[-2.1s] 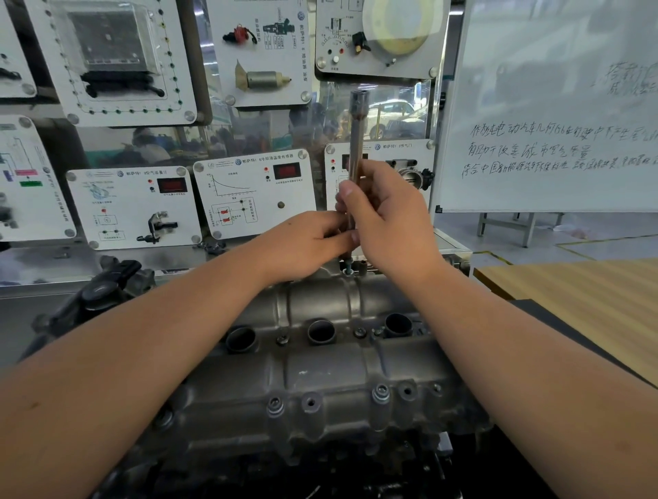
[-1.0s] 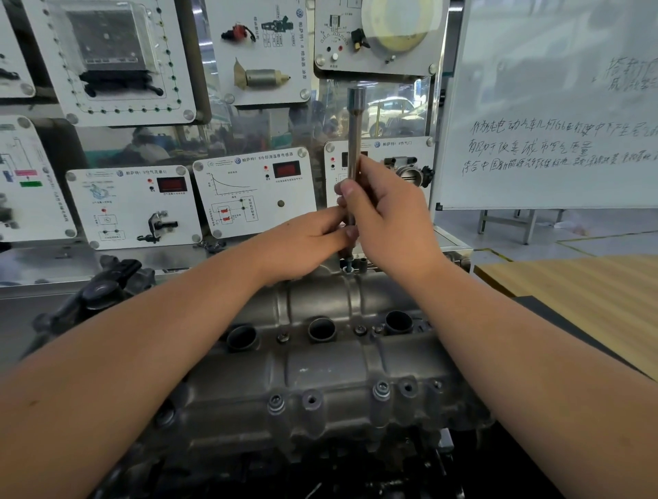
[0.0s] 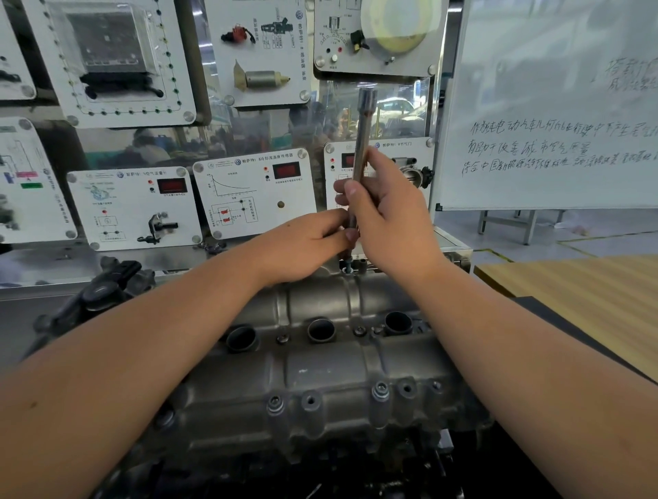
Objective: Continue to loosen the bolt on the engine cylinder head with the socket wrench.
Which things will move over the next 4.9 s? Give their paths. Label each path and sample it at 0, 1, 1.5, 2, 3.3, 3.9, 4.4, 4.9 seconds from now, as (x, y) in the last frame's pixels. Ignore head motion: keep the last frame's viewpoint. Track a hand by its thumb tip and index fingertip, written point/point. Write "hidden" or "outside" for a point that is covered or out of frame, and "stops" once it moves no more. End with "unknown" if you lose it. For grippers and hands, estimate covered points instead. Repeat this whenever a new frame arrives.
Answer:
right hand: (353, 181)/(350, 152) (339, 185)/(349, 150) (341, 185)/(343, 160) (341, 188)/(342, 161) (340, 188)/(347, 151) (345, 187)/(340, 186) (347, 184)/(338, 181) (346, 184)/(337, 177)

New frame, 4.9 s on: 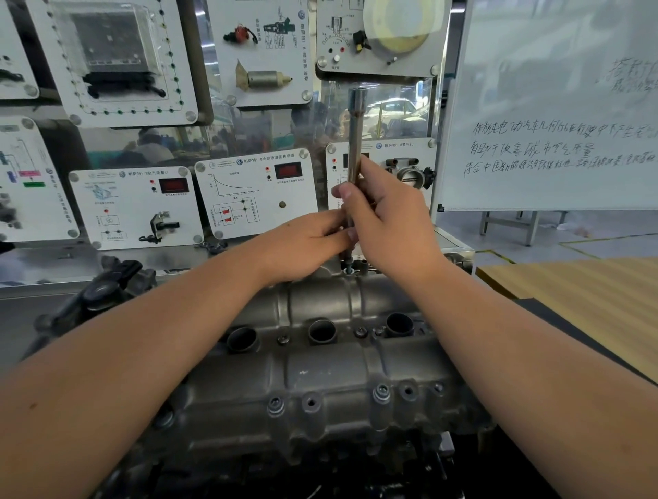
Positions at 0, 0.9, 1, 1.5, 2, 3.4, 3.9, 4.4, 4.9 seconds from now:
right hand: (348, 184)/(339, 177) (352, 183)/(344, 176) (350, 183)/(353, 142) (345, 186)/(355, 141) (345, 187)/(349, 145) (349, 185)/(340, 162) (354, 181)/(357, 141) (349, 182)/(356, 145) (350, 185)/(355, 152)

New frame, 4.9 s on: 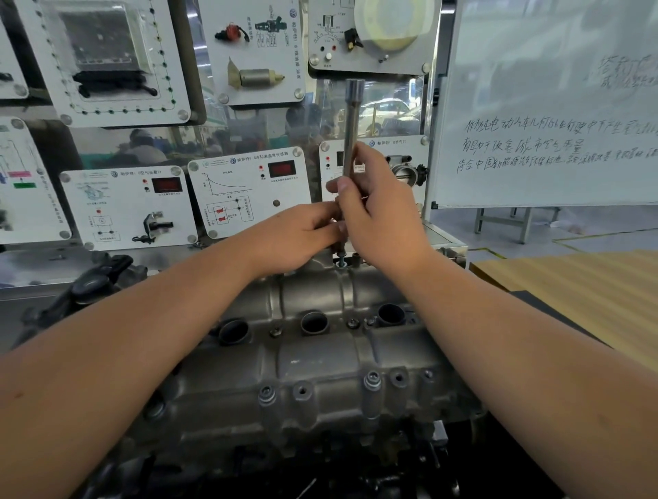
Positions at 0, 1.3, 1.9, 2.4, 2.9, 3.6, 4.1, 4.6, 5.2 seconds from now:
right hand: (341, 178)/(345, 145) (339, 177)/(344, 138) (334, 180)/(333, 154) (339, 176)/(338, 176) (339, 179)/(333, 177) (332, 180)/(331, 162) (331, 182)/(328, 176) (334, 182)/(331, 183) (343, 179)/(341, 183)

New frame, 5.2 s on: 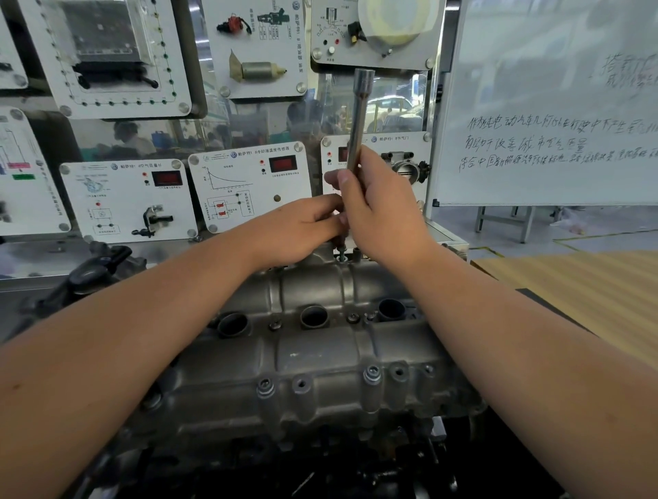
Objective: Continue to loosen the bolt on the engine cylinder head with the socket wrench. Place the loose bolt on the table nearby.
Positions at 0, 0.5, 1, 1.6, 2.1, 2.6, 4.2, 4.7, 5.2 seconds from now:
long steel socket wrench: (353, 158) (338, 159) (326, 158) (300, 139) (305, 144) hidden hidden (256, 149) (262, 171)
long dark bolt: (342, 254) (343, 253) (340, 252) (342, 253) (341, 225) hidden hidden hidden hidden
left hand: (352, 213)/(356, 217) (350, 216)/(356, 220) (342, 204)/(337, 224) (319, 178)/(328, 201) (323, 178)/(330, 205) unknown
right hand: (345, 172)/(342, 176) (333, 178)/(329, 185) (353, 202)/(339, 211) (332, 236)/(334, 238) (343, 193)/(344, 197) unknown

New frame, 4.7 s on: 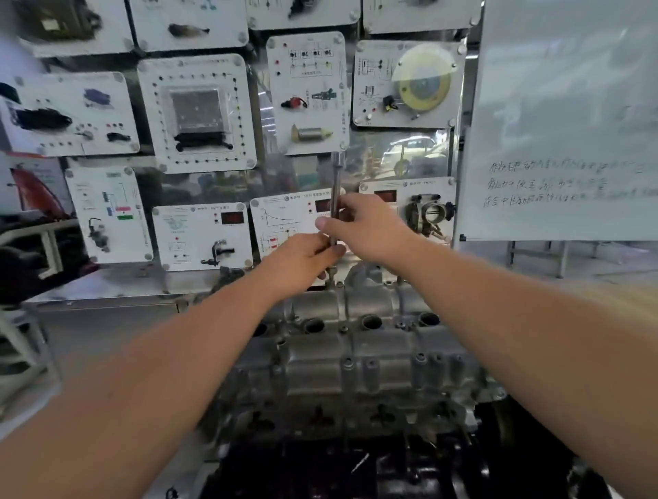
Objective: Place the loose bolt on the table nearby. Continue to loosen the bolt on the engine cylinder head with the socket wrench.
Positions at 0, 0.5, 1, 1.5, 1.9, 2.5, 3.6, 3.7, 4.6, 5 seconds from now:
long steel socket wrench: (335, 206) (332, 218) (336, 218) stops
left hand: (342, 245)/(336, 263) (339, 251)/(336, 269) (342, 251)/(342, 270) (342, 255)/(343, 269) (345, 256)/(341, 270) (346, 259)/(335, 265) (344, 258)/(344, 269) (344, 258)/(345, 268) (345, 258)/(342, 275) (344, 259)/(343, 277)
right hand: (320, 218)/(327, 221) (324, 224)/(322, 227) (329, 224)/(329, 228) (328, 229)/(324, 231) (328, 225)/(329, 223) (330, 225)/(333, 227) (334, 226)/(331, 200) (332, 226)/(336, 192) (329, 228)/(327, 221) (331, 228)/(332, 227)

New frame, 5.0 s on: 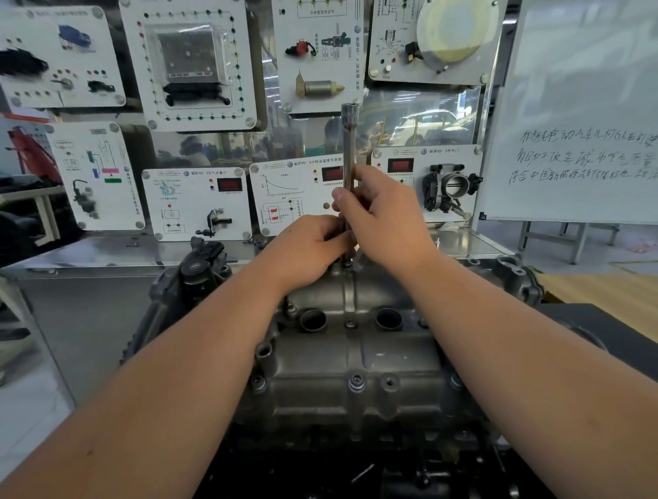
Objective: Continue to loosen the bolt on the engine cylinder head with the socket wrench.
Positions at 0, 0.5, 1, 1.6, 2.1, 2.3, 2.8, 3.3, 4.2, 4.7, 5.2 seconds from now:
left hand: (355, 229)/(352, 251) (355, 227)/(350, 249) (355, 229)/(350, 252) (356, 231)/(356, 247) (354, 227)/(353, 241) (351, 226)/(355, 238) (352, 226)/(352, 240) (354, 224)/(356, 234) (357, 226)/(353, 238) stops
right hand: (340, 187)/(341, 187) (337, 186)/(335, 185) (340, 188)/(339, 192) (343, 191)/(342, 162) (342, 187)/(338, 164) (345, 186)/(334, 165) (341, 183)/(338, 149) (335, 186)/(335, 156) (333, 184)/(344, 142) (341, 180)/(340, 160) (342, 181)/(338, 168)

